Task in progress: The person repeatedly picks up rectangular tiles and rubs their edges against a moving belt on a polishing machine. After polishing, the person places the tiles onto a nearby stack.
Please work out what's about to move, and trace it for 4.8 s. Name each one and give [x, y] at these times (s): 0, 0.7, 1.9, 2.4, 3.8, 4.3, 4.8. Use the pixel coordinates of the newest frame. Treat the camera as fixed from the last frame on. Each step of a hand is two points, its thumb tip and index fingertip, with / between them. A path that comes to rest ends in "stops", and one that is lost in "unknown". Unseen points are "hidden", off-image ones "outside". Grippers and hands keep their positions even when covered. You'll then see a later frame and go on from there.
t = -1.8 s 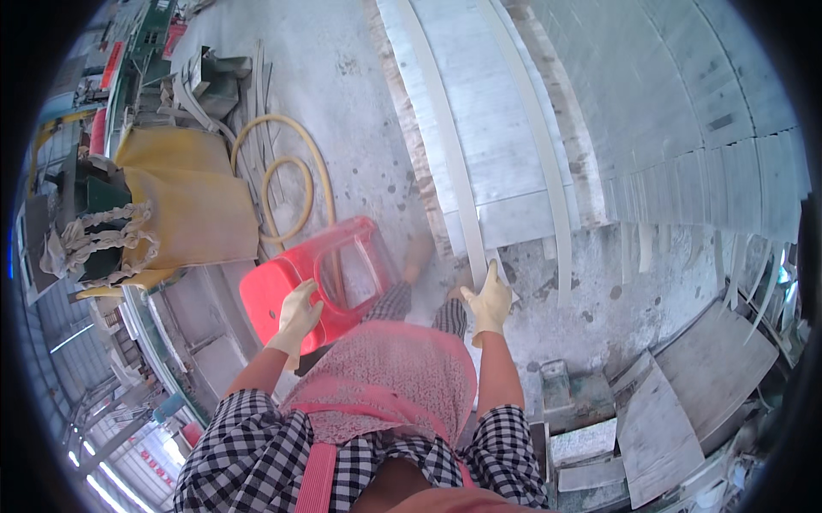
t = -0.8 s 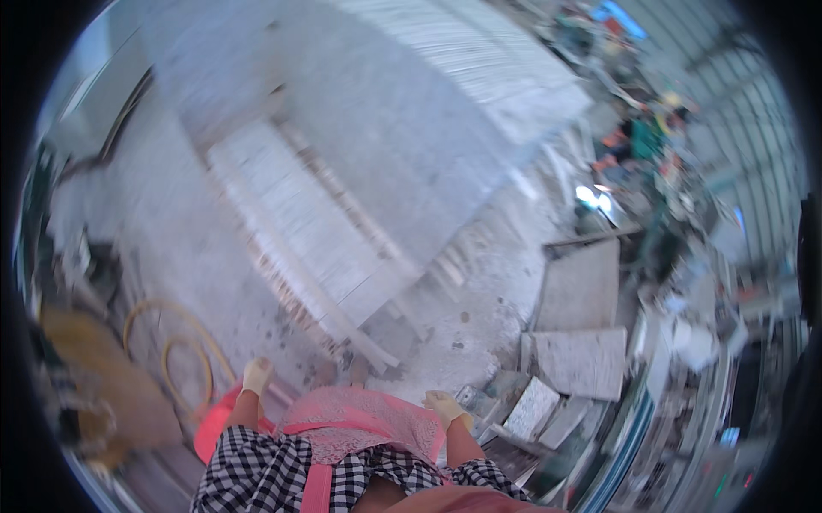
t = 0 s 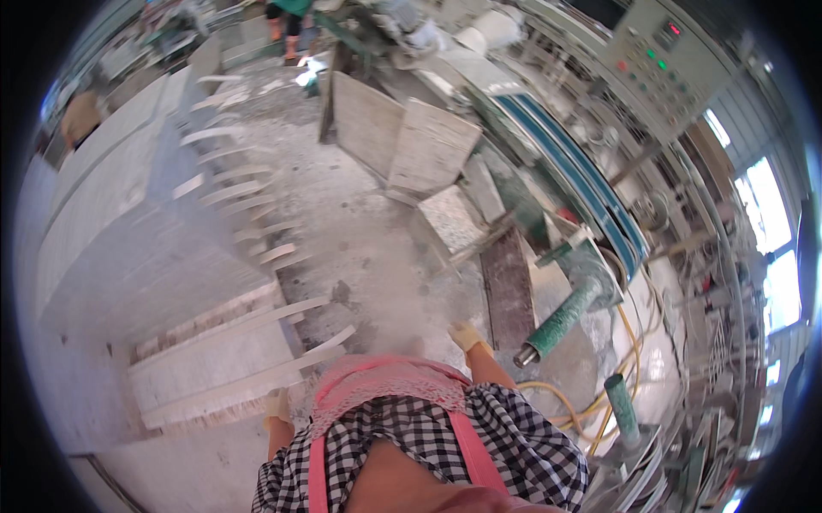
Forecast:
left hand: [284, 386]/[286, 391] [321, 303]/[321, 318] [357, 204]/[353, 211] [440, 98]/[441, 100] [477, 97]/[475, 93] [488, 89]/[488, 84] [489, 92]/[489, 87]
right hand: [446, 329]/[449, 325] [493, 327]/[492, 329] [492, 287]/[493, 291] [496, 257]/[501, 260] [582, 227]/[590, 233] [524, 112]/[538, 115] [525, 105]/[532, 114]

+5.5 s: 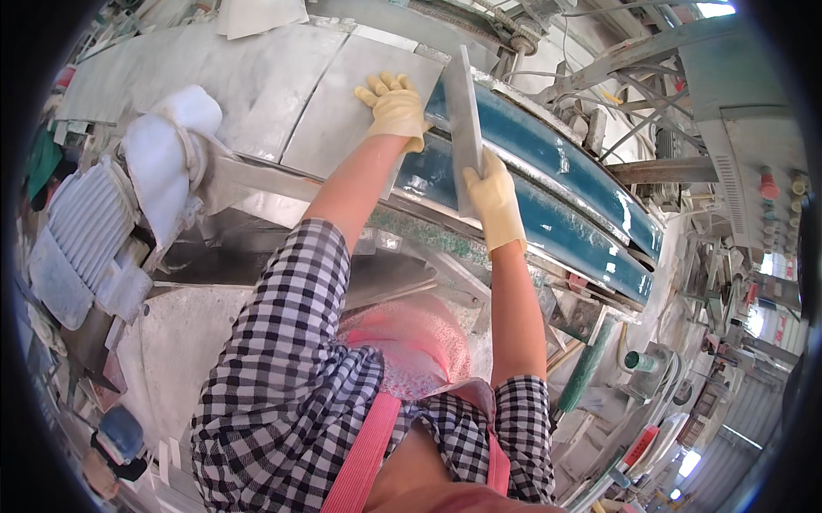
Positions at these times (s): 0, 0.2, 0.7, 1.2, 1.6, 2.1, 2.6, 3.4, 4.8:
grey marble tile: [464, 128] [466, 127] [442, 106] [439, 101] [444, 100] [452, 100] [452, 96] [462, 93] [471, 83]
grey marble tile: [357, 113] [360, 108] [409, 110] [433, 101] [436, 100] hidden hidden hidden hidden
grey marble tile: hidden hidden [337, 91] [350, 81] [349, 77] [438, 100] hidden hidden hidden
left hand: [423, 126]/[396, 80] [414, 127]/[400, 83] [396, 84]/[396, 78] [369, 101]/[350, 64] [363, 75]/[367, 66] [422, 73]/[425, 81] [337, 74]/[314, 55] [409, 59]/[412, 65] [436, 48]/[448, 33]
right hand: [468, 168]/[482, 146] [469, 166]/[484, 145] [449, 135]/[460, 120] [444, 135]/[461, 120] [445, 132]/[465, 116] [445, 125]/[473, 108] [457, 129]/[479, 115] [458, 124]/[491, 107] [453, 128]/[496, 107]

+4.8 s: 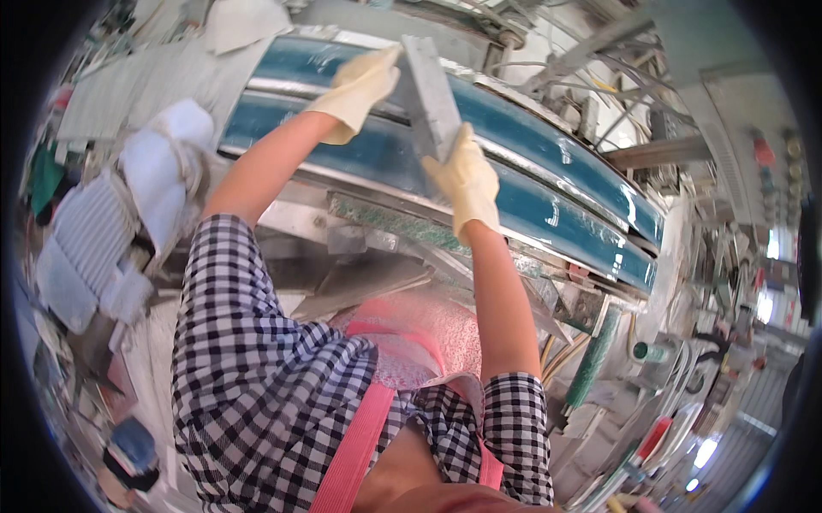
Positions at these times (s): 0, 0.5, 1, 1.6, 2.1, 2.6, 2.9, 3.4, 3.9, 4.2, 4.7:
grey marble tile: [433, 109] [434, 136] [431, 151] [429, 145] [432, 142] [474, 212] [501, 377] [459, 499] [456, 510] [454, 509] outside
left hand: [399, 74]/[412, 56] [387, 124]/[396, 99] [346, 130]/[347, 86] [347, 136]/[341, 103] [352, 140]/[344, 98] [397, 174]/[408, 150] [500, 335]/[503, 310] [493, 498]/[492, 487] outside/[482, 501] outside/[472, 509] outside
right hand: [420, 157]/[465, 128] [461, 180]/[467, 144] [488, 186]/[533, 161] [481, 187]/[513, 160] [482, 188]/[505, 174] [528, 263]/[512, 260] [510, 419]/[496, 409] outside/[419, 503] outside/[423, 505] [427, 510]/[423, 499] outside/[409, 509]

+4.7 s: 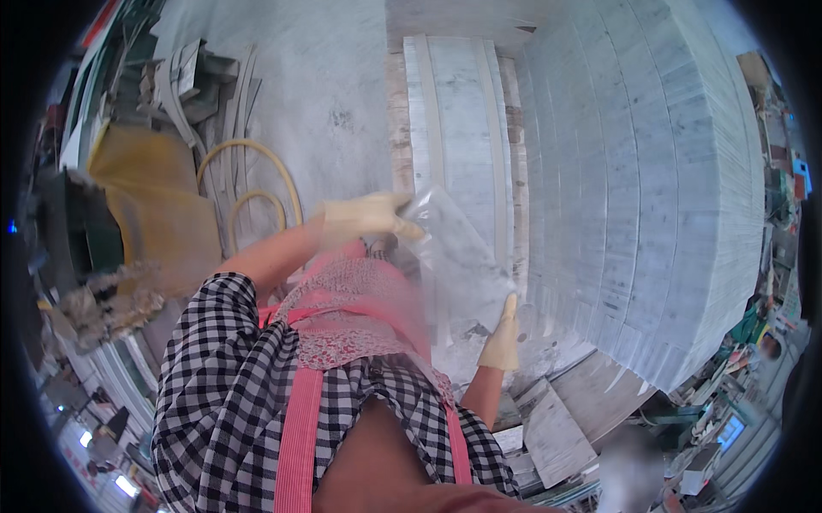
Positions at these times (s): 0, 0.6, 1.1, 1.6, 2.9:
grey marble tile: [460, 254] [449, 105] [458, 43] [454, 46] [452, 54]
left hand: [425, 242]/[417, 215] [389, 114]/[388, 104] [406, 54]/[401, 46] [381, 58]/[382, 64] [401, 47]/[393, 57]
right hand: [515, 298]/[504, 297] [497, 117]/[500, 119] [501, 41]/[511, 27] [515, 30]/[514, 41] [497, 53]/[508, 52]

